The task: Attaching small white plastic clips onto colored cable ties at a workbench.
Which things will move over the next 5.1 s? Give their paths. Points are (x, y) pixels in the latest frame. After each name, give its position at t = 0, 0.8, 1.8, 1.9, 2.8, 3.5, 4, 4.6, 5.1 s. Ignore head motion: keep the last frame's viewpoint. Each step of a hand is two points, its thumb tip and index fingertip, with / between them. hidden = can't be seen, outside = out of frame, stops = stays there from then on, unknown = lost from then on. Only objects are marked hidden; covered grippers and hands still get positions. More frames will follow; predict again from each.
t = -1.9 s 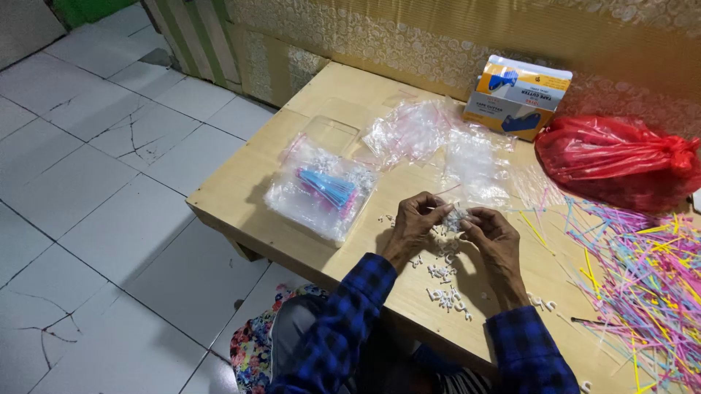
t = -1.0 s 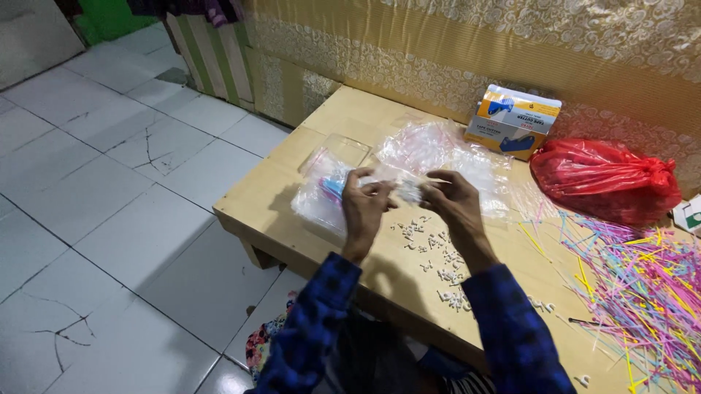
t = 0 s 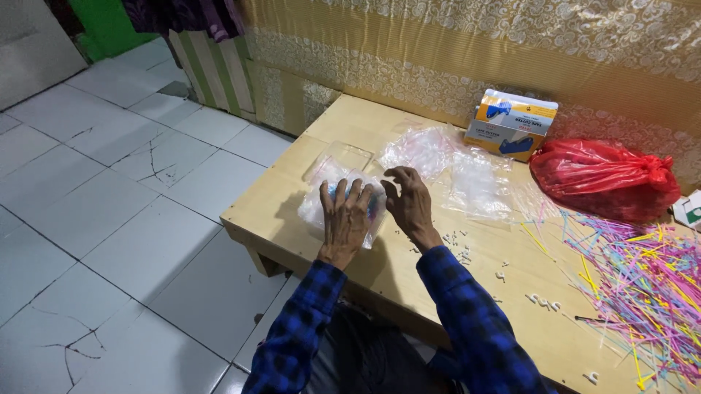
left hand: (376, 199)/(370, 187) (405, 208)/(410, 201) (481, 235)/(487, 225) (480, 231)/(486, 218) (479, 231)/(480, 221) (481, 228)/(478, 226) (475, 230)/(475, 229) (467, 230)/(472, 218) (471, 225)/(469, 223)
right hand: (384, 182)/(386, 174) (409, 200)/(406, 190) (492, 240)/(493, 235) (492, 242)/(493, 236) (489, 242)/(493, 236) (490, 242)/(493, 232) (488, 231)/(491, 216) (486, 230)/(487, 219) (488, 229)/(488, 232)

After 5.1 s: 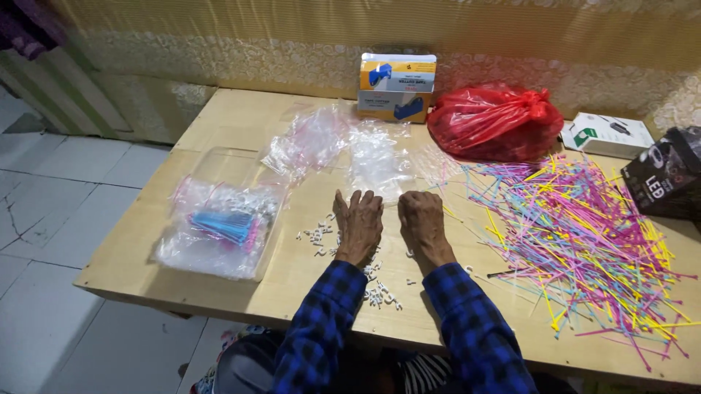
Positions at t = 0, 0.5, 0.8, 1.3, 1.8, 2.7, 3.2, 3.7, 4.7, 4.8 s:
small clear zip bag: hidden (380, 175) (380, 175) (387, 182) (404, 189) (490, 217) (512, 235) (525, 240) (504, 238) (504, 237)
left hand: (382, 207)/(381, 205) (378, 201)/(382, 200) (394, 201)/(384, 195) (392, 200)/(386, 208) (396, 195)/(397, 194) (480, 226)/(496, 200) (491, 230)/(489, 230) (506, 228)/(509, 230) (486, 224)/(481, 222) (487, 224)/(484, 221)
right hand: (403, 205)/(403, 208) (404, 203)/(404, 196) (411, 194)/(411, 191) (416, 190)/(426, 171) (425, 191)/(429, 166) (494, 214)/(497, 215) (524, 237)/(530, 231) (545, 230)/(539, 215) (576, 221)/(568, 218) (578, 216)/(569, 210)

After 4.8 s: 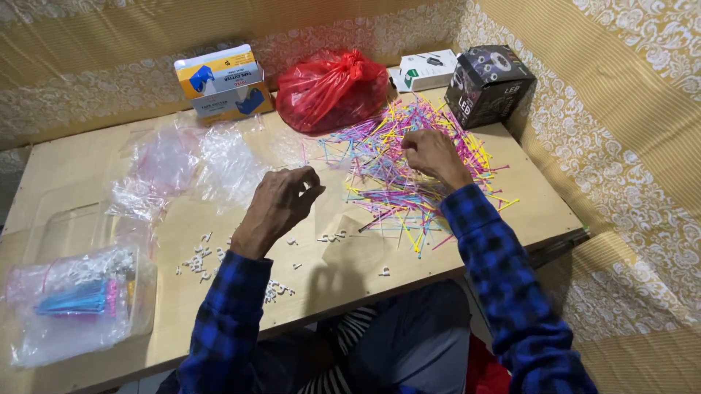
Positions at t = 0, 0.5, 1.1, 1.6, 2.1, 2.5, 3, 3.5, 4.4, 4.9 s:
small clear zip bag: (332, 199) (329, 199) (328, 199) (319, 205) stops
left hand: (320, 192)/(317, 191) (317, 194)/(314, 190) (316, 195)/(313, 191) (306, 201)/(304, 198) stops
right hand: (407, 150)/(402, 147) (416, 192)/(410, 174) (408, 152)/(402, 143) (393, 184)/(393, 178) (415, 164)/(413, 163) (412, 175)/(407, 171) (422, 174)/(422, 171) (421, 160)/(417, 158) (428, 171)/(423, 172) (427, 162)/(423, 161)

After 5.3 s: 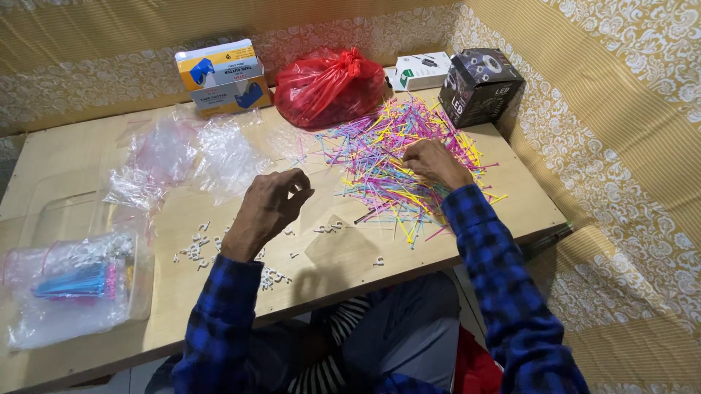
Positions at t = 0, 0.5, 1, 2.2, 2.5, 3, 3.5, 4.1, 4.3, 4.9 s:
small bunch of yellow cable ties: hidden hidden hidden hidden hidden (409, 184) (407, 169) (397, 138) (384, 142) hidden
right hand: (404, 165)/(401, 164) (416, 157)/(410, 154) (409, 193)/(406, 194) (414, 185)/(411, 184) (407, 181)/(404, 181) (417, 187)/(414, 183) (413, 178)/(407, 173) (387, 156)/(389, 146) (382, 152)/(381, 141) (432, 170)/(429, 177)

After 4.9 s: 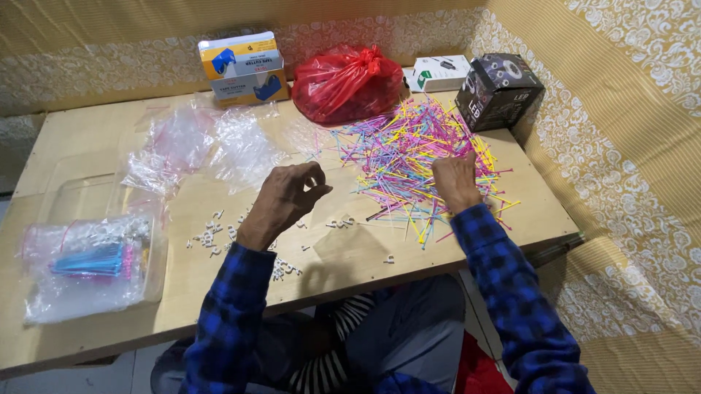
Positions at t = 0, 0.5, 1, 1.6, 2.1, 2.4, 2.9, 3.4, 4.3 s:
small clear zip bag: (340, 195) (338, 195) (336, 198) (340, 203) (339, 205) (339, 205) (334, 204) (334, 201) (364, 187)
small bunch of yellow cable ties: hidden hidden (399, 131) (347, 163) (340, 175) (339, 181) (330, 200) (330, 201) (362, 194)
left hand: (329, 192)/(322, 186) (328, 193)/(321, 189) (329, 193)/(322, 188) (333, 195)/(328, 189) (335, 196)/(328, 190) (336, 197)/(327, 192) (333, 195)/(322, 190) (326, 192)/(318, 188) (352, 188)/(348, 183)
right hand: (445, 173)/(441, 180) (442, 162)/(434, 167) (388, 148)/(394, 139) (341, 178)/(342, 168) (344, 189)/(340, 181) (345, 183)/(338, 175) (345, 208)/(351, 193) (348, 190)/(342, 185) (428, 174)/(422, 169)

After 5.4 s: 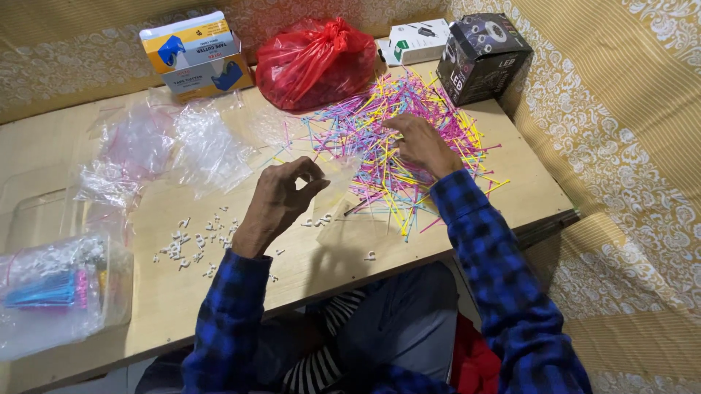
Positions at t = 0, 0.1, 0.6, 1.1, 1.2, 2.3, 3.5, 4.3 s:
small clear zip bag: (338, 186) (336, 188) (328, 191) stops
small bunch of yellow cable ties: (336, 198) (334, 200) hidden hidden hidden (321, 205) stops
yellow cable tie: hidden hidden (383, 159) hidden hidden (381, 148) (391, 125) (392, 119)
left hand: (326, 187)/(321, 181) (323, 190)/(319, 184) (316, 194)/(311, 188) (311, 195)/(306, 191) (311, 195)/(306, 189) (312, 196)/(306, 192) (314, 193)/(308, 190) (317, 191)/(309, 187)
right hand: (392, 143)/(383, 127) (397, 145)/(391, 134) (386, 159)/(386, 159) (392, 147)/(391, 145) (395, 145)/(392, 144) (386, 157)/(382, 156) (387, 143)/(388, 134) (389, 135)/(387, 124)

